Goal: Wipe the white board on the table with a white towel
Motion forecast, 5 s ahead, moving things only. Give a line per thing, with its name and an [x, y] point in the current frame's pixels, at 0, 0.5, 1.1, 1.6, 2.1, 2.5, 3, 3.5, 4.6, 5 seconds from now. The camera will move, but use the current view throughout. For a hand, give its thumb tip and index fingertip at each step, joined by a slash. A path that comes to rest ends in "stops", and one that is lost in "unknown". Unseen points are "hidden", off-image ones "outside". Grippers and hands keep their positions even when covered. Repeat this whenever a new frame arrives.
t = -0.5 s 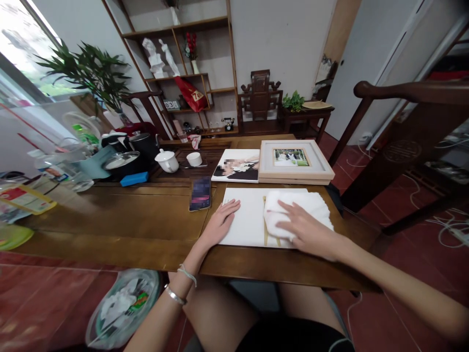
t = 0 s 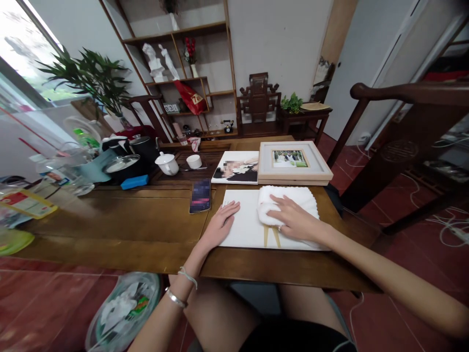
white towel: [288, 206] [292, 216] [278, 230] [269, 203] [259, 211] [261, 235] [248, 195] [280, 198] [342, 208] [316, 220]
right hand: [285, 225]/[266, 217] [288, 230]/[272, 222] [271, 261]/[254, 251] [259, 222]/[247, 214] [252, 225]/[241, 216] [249, 266]/[238, 257] [229, 197]/[231, 197] [275, 206]/[266, 204] [341, 220]/[348, 216] [322, 242]/[301, 242]

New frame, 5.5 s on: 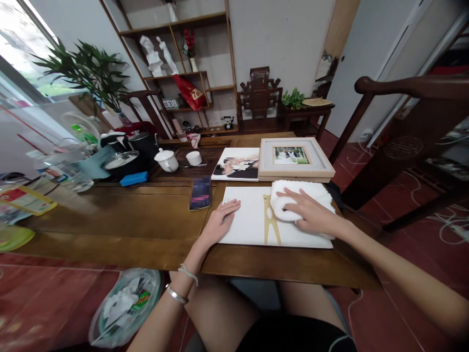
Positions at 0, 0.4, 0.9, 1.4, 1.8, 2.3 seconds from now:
white towel: [301, 202] [314, 228] [301, 197] [319, 237] [297, 197] [295, 230]
right hand: [304, 220]/[284, 215] [326, 257]/[296, 255] [302, 207]/[284, 200] [337, 273]/[303, 265] [289, 200]/[276, 192] [302, 257]/[277, 251]

